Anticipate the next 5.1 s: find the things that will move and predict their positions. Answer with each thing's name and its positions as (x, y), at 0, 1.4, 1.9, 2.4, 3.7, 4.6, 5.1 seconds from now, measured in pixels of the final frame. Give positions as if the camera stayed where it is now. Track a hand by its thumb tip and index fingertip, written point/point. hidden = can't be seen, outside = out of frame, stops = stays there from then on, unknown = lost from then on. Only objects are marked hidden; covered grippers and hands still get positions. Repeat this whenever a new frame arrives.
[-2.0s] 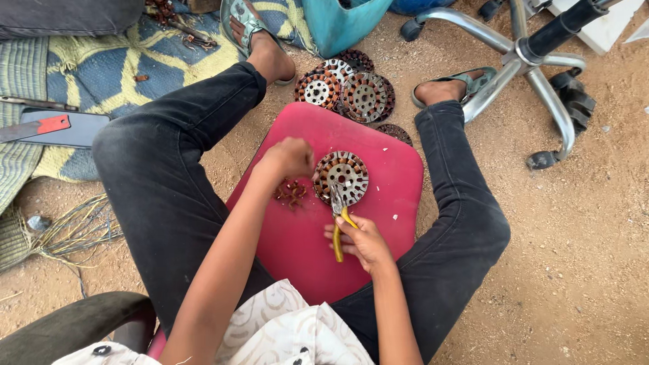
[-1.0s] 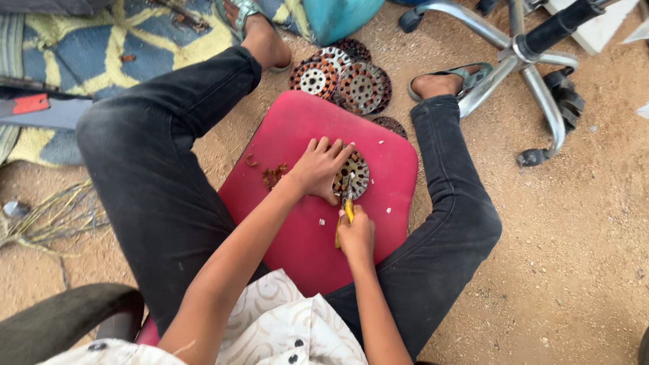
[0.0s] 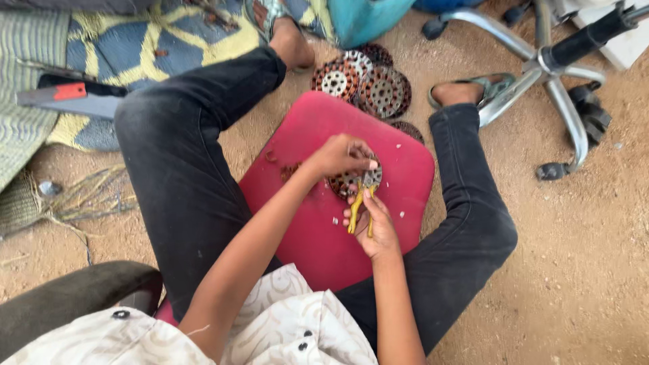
yellow-handled pliers: (362, 200) (363, 215) (368, 209) (355, 213) (357, 219) (380, 201) (359, 205)
left hand: (370, 165)/(369, 162) (342, 211)/(360, 158) (342, 193)/(363, 156) (360, 163)/(344, 163) (337, 209)/(365, 152) (370, 154)/(370, 138) (355, 126)/(337, 140)
right hand: (368, 193)/(354, 188) (356, 219)/(362, 222) (359, 209)/(359, 210) (354, 215)/(347, 214) (352, 219)/(358, 222) (384, 197)/(372, 193) (361, 208)/(354, 203)

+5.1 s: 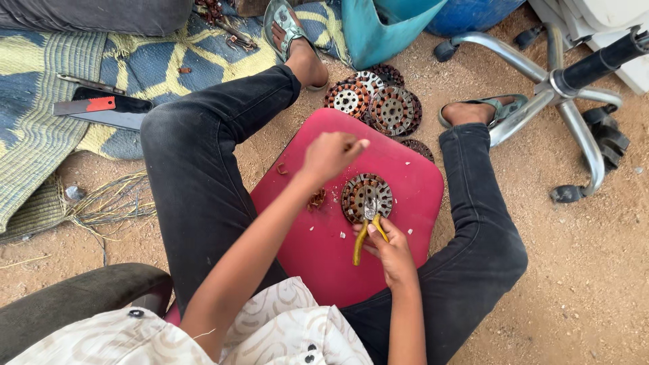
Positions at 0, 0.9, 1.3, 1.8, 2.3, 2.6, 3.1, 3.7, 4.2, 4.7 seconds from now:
yellow-handled pliers: (369, 222) (379, 240) (379, 240) (379, 240) (379, 240) (379, 240) (379, 240) (379, 240) (379, 240) (369, 241)
bunch of copper wire scraps: (315, 198) (315, 197) (314, 195) (299, 191) (310, 196) (316, 198) (320, 206) (377, 2) hidden hidden
left hand: (367, 144)/(349, 157) (318, 180)/(310, 165) (302, 187)/(292, 180) (304, 164)/(291, 164) (309, 158)/(294, 160) (312, 143)/(302, 147) (323, 129)/(314, 139) (300, 119)/(297, 125) (331, 132)/(321, 135) (341, 223)/(359, 176)
right hand: (371, 225)/(364, 219) (346, 176)/(349, 162) (306, 192)/(329, 171) (283, 207)/(289, 194) (287, 203)/(291, 195) (304, 197)/(303, 198) (323, 186)/(321, 192) outside (394, 194)/(396, 194) (351, 260)/(381, 247)

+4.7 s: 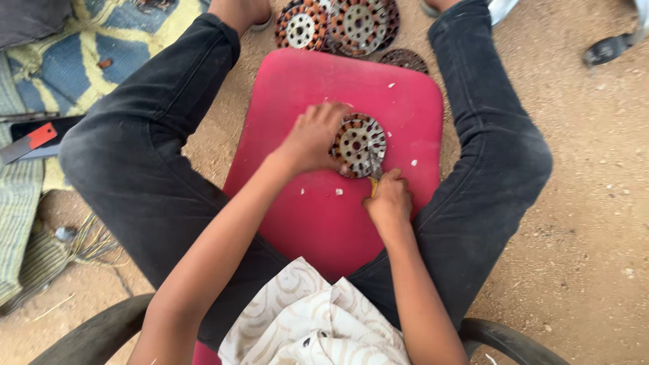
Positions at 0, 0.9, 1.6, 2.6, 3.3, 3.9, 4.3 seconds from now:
yellow-handled pliers: (375, 177) (371, 197) (352, 210) (353, 204) (356, 200) (363, 200) (357, 194)
round metal motor stator: (356, 145) (344, 152) (342, 149) (344, 149) (348, 148) (348, 149) (342, 146)
left hand: (340, 168)/(344, 110) (341, 182)/(356, 120) (326, 182)/(354, 117) (329, 180)/(357, 118) (333, 180)/(357, 114) (331, 182)/(354, 112) (348, 168)/(365, 166)
right hand: (364, 200)/(391, 178) (369, 198)/(366, 207) (347, 215)/(347, 227) (345, 208)/(352, 226) (348, 197)/(369, 204) (368, 180)/(351, 187) (350, 193)/(357, 190)

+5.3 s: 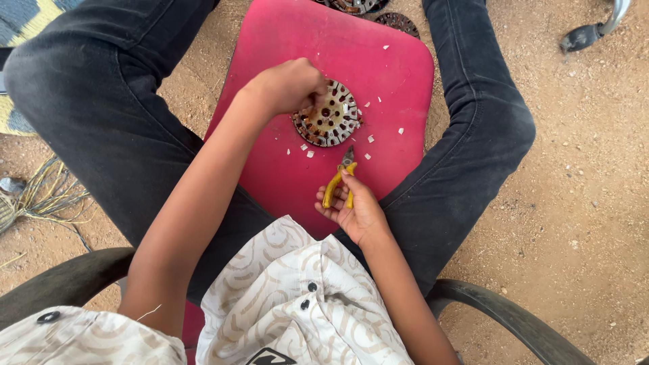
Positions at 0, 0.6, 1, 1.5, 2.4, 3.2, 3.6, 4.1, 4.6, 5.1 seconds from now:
yellow-handled pliers: (344, 174) (330, 171) (334, 162) (344, 152) (333, 163) (330, 160) (345, 168) (337, 157) (347, 150) (342, 155)
round metal motor stator: (326, 113) (326, 113) (330, 115) (335, 114) (333, 116) (335, 113) stops
copper coil piece with white insulation: (312, 104) (260, 121) hidden hidden (254, 111) stops
left hand: (310, 104)/(317, 108) (267, 127)/(277, 92) (301, 144)/(335, 77) (315, 146)/(333, 70) (321, 156)/(337, 75) (314, 137)/(340, 121) (321, 126)/(326, 121) (306, 146)/(348, 78) (322, 148)/(331, 72) (314, 147)/(330, 75)
right hand: (348, 171)/(335, 182) (325, 179)/(320, 181) (328, 163)/(331, 180) (339, 155)/(349, 173) (343, 153)/(327, 165) (325, 156)/(329, 170) (348, 172)/(348, 177) (339, 158)/(344, 162) (336, 153)/(357, 154) (343, 142)/(332, 153)

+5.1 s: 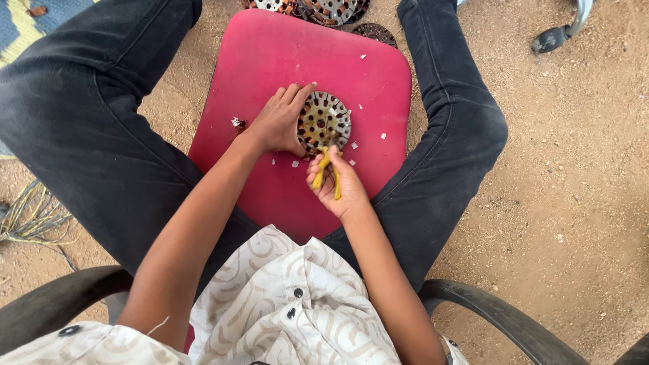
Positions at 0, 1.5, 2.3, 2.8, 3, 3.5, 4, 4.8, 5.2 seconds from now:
yellow-handled pliers: (328, 162) (336, 164) (335, 163) (344, 167) (346, 162) (339, 164) (339, 161) (338, 150) (328, 156)
round metal motor stator: (321, 123) (324, 123) (321, 123) (324, 126) (317, 120) (307, 110) (308, 110) (308, 110) (297, 114)
left hand: (301, 156)/(311, 85) (329, 105)/(323, 108) (285, 120)/(277, 111) (310, 162)/(348, 115) (312, 156)/(337, 98) (304, 149)/(317, 84) (304, 147)/(321, 87) (307, 147)/(320, 83) (332, 131)/(332, 124)
right hand: (328, 150)/(318, 162) (340, 155)/(329, 167) (332, 162)/(330, 170) (339, 169)/(347, 167) (342, 171)/(353, 165) (336, 172)/(344, 172) (336, 169)/(345, 168) (329, 151)/(335, 160) (323, 154)/(321, 157)

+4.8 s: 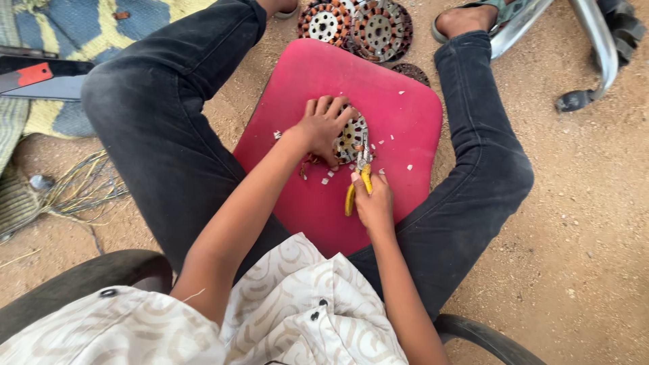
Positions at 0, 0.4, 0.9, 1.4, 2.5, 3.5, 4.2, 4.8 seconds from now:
yellow-handled pliers: (362, 175) (355, 180) (354, 194) (352, 191) (353, 178) (351, 192) (346, 180) (347, 175)
left hand: (332, 169)/(354, 112) (362, 157)/(362, 151) (304, 153)/(305, 135) (321, 168)/(358, 106) (328, 167)/(351, 105) (305, 165)/(304, 137) (323, 171)/(351, 106) (327, 167)/(352, 101)
right hand: (354, 175)/(357, 185) (351, 178)/(348, 180) (349, 194)/(357, 199) (348, 193)/(357, 197) (346, 179)/(356, 182) (348, 195)/(348, 201) (343, 186)/(348, 180) (339, 176)/(356, 177)

